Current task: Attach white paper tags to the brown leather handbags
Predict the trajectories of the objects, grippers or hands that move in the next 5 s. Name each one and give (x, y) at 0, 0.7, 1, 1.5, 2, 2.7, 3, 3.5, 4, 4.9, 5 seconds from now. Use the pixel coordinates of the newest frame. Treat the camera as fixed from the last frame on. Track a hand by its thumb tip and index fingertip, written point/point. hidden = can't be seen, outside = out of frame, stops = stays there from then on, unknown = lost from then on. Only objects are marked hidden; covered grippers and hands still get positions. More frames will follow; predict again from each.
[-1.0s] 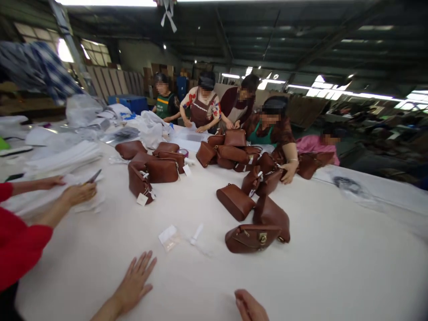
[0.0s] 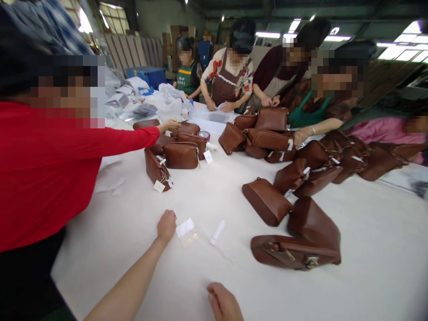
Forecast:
brown leather handbag: (294, 252) (294, 252) (294, 252) (294, 252) (294, 252) (294, 252) (294, 252) (313, 257) (292, 269) outside outside
white paper tag: (187, 232) (187, 232) (185, 243) (199, 269) (210, 284) (265, 302) outside outside outside outside outside
left hand: (177, 217)/(175, 218) (167, 225)/(172, 223) (180, 248)/(184, 248) (195, 271)/(203, 266) (196, 270)/(208, 249) (199, 259)/(208, 245) (192, 236)/(201, 233) (305, 267)/(308, 242) (293, 251)/(285, 245) outside outside
right hand: (209, 296)/(205, 296) (184, 234)/(183, 238) (188, 245)/(189, 253) (202, 264)/(199, 267) (217, 283)/(218, 291) (273, 319)/(269, 312) outside outside outside outside outside

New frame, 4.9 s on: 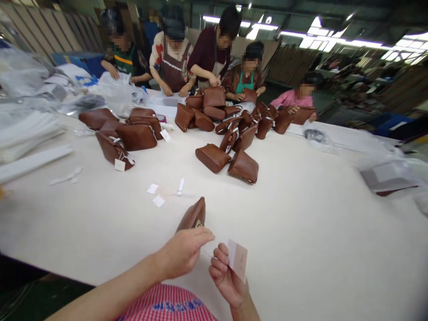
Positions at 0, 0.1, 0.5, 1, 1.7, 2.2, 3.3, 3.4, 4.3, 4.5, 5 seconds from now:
brown leather handbag: (193, 218) (193, 218) (193, 218) (193, 218) (193, 218) (203, 230) (199, 241) (200, 239) (200, 227) stops
white paper tag: (237, 259) (237, 262) (221, 287) (200, 315) outside (192, 320) (194, 280) (195, 280) (196, 280) (195, 287) (196, 292)
left hand: (198, 247)/(216, 241) (201, 265)/(219, 238) (190, 267)/(190, 279) (181, 295)/(181, 295) (170, 270)/(165, 273) (182, 245)/(188, 253) (198, 247)/(201, 241) (196, 251)/(200, 244) (194, 259)/(194, 254) (193, 260)/(194, 255) (195, 246)/(202, 253)
right hand: (233, 254)/(227, 256) (233, 255)/(227, 257) (236, 271)/(233, 275) (191, 295)/(188, 290) (178, 298)/(175, 296) (191, 280)/(189, 282) (205, 254)/(201, 256) (206, 254)/(201, 257) (197, 256)/(193, 259) (192, 262)/(192, 260) (189, 264)/(191, 267)

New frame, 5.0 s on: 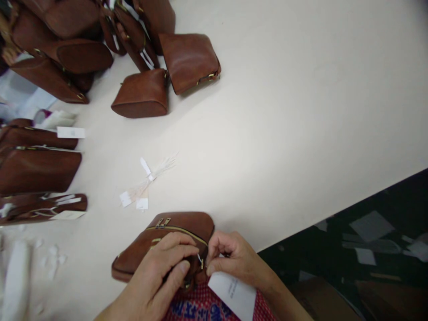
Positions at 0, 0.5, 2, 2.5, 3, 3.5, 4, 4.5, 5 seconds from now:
brown leather handbag: (165, 243) (165, 249) (153, 253) (137, 267) (132, 271) (129, 272) stops
white paper tag: (233, 294) (232, 306) (225, 296) (208, 312) (200, 307) (199, 276) (188, 273) (186, 293) (186, 294)
left hand: (187, 261)/(204, 254) (195, 263)/(202, 279) (198, 265)/(196, 282) (190, 277)/(188, 282) (180, 273)/(180, 275) (166, 254)/(172, 268) (178, 271)/(185, 270) (178, 257)/(185, 263) (177, 253)/(183, 260)
right hand: (203, 271)/(210, 264) (201, 287)/(207, 276) (215, 248)/(205, 242) (210, 287)/(198, 278) (197, 268)/(196, 271) (194, 243)/(196, 245) (184, 254)/(194, 243) (183, 257)/(196, 248) (181, 256)/(194, 247)

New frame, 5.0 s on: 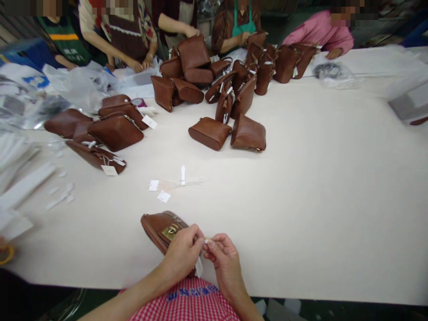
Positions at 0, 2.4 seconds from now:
brown leather handbag: (165, 232) (127, 136)
left hand: (203, 238)/(203, 246) (125, 141)/(127, 132)
right hand: (208, 240)/(212, 243) (211, 128)/(215, 133)

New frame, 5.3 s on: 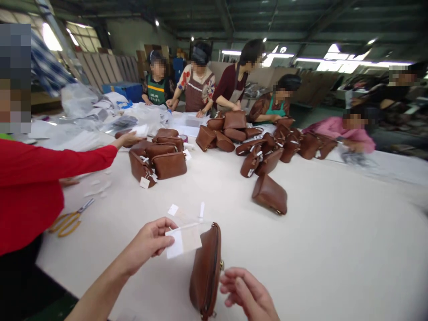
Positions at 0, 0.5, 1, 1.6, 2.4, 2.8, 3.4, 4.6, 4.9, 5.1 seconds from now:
brown leather handbag: (206, 270) (206, 270) (206, 270) (206, 270) (215, 261) (215, 258) stops
white paper tag: (183, 242) outside outside outside outside outside outside outside outside outside
left hand: (174, 240)/(175, 233) outside outside outside (209, 296)/(210, 307) (209, 291)/(219, 305) (208, 289)/(216, 303) unknown
right hand: (235, 277)/(223, 274) outside/(260, 320) outside outside outside (218, 317)/(216, 317) (214, 311)/(216, 316) (223, 310)/(214, 311) (217, 306)/(213, 309) (219, 307)/(213, 307)

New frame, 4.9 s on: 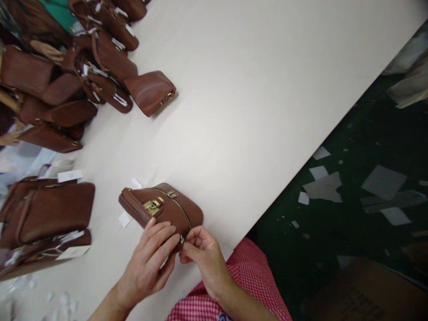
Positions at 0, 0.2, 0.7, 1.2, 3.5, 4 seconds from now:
brown leather handbag: (163, 210) (164, 209) (163, 208) (160, 207) (139, 225) (139, 225)
white paper tag: (226, 253) (227, 254) hidden hidden hidden (192, 301)
left hand: (170, 249)/(179, 239) (167, 251)/(180, 239) (164, 255)/(178, 238) (164, 255)/(175, 241) (155, 256)/(159, 246) (158, 282)/(165, 287)
right hand: (180, 244)/(189, 242) (181, 243)/(191, 238) (181, 239)/(188, 240) (176, 228)/(181, 237) (117, 270)/(115, 258) (183, 282)/(194, 257)

